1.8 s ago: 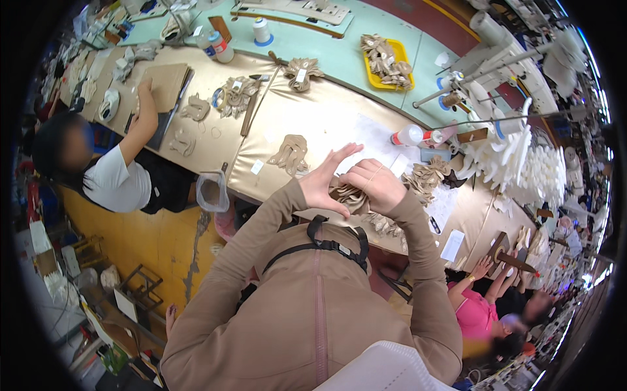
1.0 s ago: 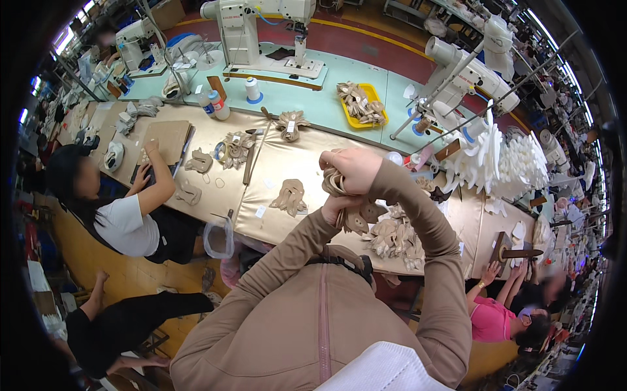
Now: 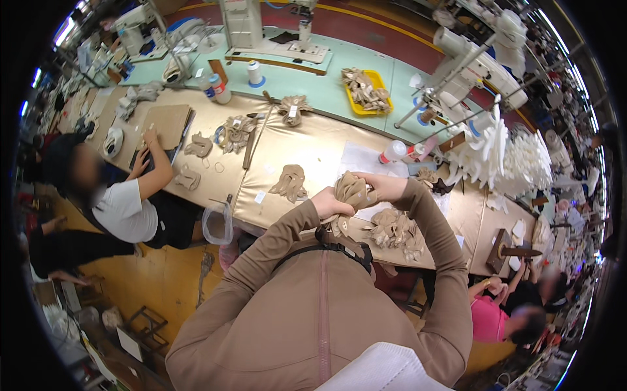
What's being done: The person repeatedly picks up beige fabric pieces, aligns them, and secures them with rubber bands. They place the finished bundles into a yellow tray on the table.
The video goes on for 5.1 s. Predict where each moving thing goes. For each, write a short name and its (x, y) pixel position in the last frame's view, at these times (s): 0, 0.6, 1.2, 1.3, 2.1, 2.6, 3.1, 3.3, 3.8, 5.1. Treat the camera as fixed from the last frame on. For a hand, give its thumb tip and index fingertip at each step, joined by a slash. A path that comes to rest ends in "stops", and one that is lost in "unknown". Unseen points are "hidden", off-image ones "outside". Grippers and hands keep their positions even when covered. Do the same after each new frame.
bundle of beige fabric pieces: (353, 194) (336, 211) (319, 191) (319, 188) (308, 172) (346, 215) (342, 188) (362, 153) (368, 95) (367, 93)
bundle of beige fabric cutouts: (293, 109) (293, 109) (293, 109) (293, 109) (293, 109) (293, 109) (293, 109) (293, 109) (293, 109) (315, 195)
left hand: (351, 215)/(355, 201) (340, 216)/(348, 205) (315, 195)/(334, 198) (319, 192)/(339, 197) (312, 172)/(323, 161) (342, 222)/(347, 208) (342, 185)/(344, 190) (329, 188)/(336, 177) (283, 208)/(282, 205) (316, 192)/(314, 174)
right hand: (357, 208)/(341, 183) (352, 209)/(348, 179) (383, 195)/(386, 173) (379, 191)/(379, 169) (411, 193)/(407, 143) (335, 202)/(332, 189) (339, 186)/(346, 168) (362, 142)/(368, 135) (351, 105)/(367, 91) (334, 171)/(330, 170)

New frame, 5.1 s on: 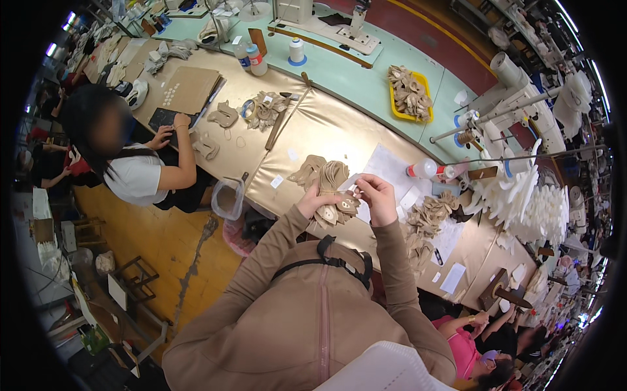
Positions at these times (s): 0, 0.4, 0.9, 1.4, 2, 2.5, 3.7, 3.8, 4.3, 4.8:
bundle of beige fabric cutouts: (333, 192) (319, 202) (318, 203) (316, 206) (308, 196) (311, 196) (327, 206) (327, 206) (330, 199) (329, 198)
thin rubber band: (354, 190) (339, 202) stops
left hand: (335, 198)/(338, 177) (322, 212)/(323, 184) (322, 217)/(316, 188) (319, 224)/(314, 183) (313, 215)/(304, 168) (311, 219)/(313, 173) (327, 223)/(332, 203) (327, 223)/(332, 204) (324, 221)/(332, 203) (323, 219)/(334, 200)
right hand: (360, 181)/(356, 178) (352, 191)/(353, 182) (325, 218)/(324, 211) (339, 231)/(336, 235) (350, 235)/(339, 233) (360, 200)/(362, 177) (338, 218)/(342, 188) (336, 219)/(340, 189) (343, 219)/(338, 180) (343, 213)/(346, 188)

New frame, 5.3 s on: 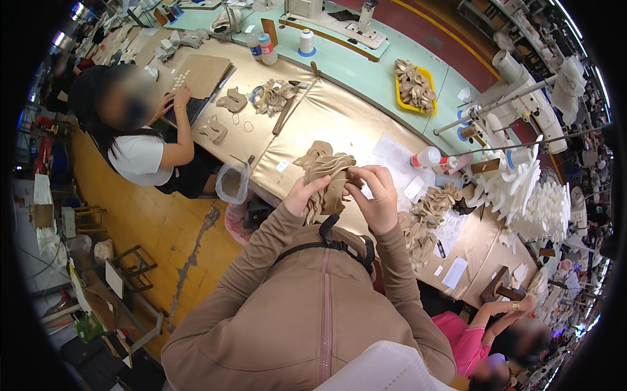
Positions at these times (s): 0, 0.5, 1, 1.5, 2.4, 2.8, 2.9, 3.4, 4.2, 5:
bundle of beige fabric cutouts: (330, 182) (332, 183) (334, 177) (336, 179) (336, 179) (320, 180) (306, 175) (282, 193) (331, 184) (332, 181)
small stack of beige fabric pieces: hidden hidden hidden hidden hidden (364, 179) (370, 177) (345, 217) hidden hidden
left hand: (324, 177)/(338, 171) (325, 176)/(339, 173) (332, 183)/(337, 169) (339, 190)/(342, 181) (336, 191)/(338, 182) (319, 182)/(328, 169) (304, 176)/(312, 165) (280, 192)/(287, 184) (325, 184)/(337, 180) (330, 196)/(338, 186)
right hand: (351, 187)/(353, 174) (351, 189)/(355, 176) (352, 191)/(358, 178) (352, 187)/(357, 178) (350, 187)/(356, 176) (370, 183)/(370, 177) (381, 183)/(380, 177) (358, 210)/(357, 203) (343, 188)/(346, 173) (346, 188)/(348, 177)

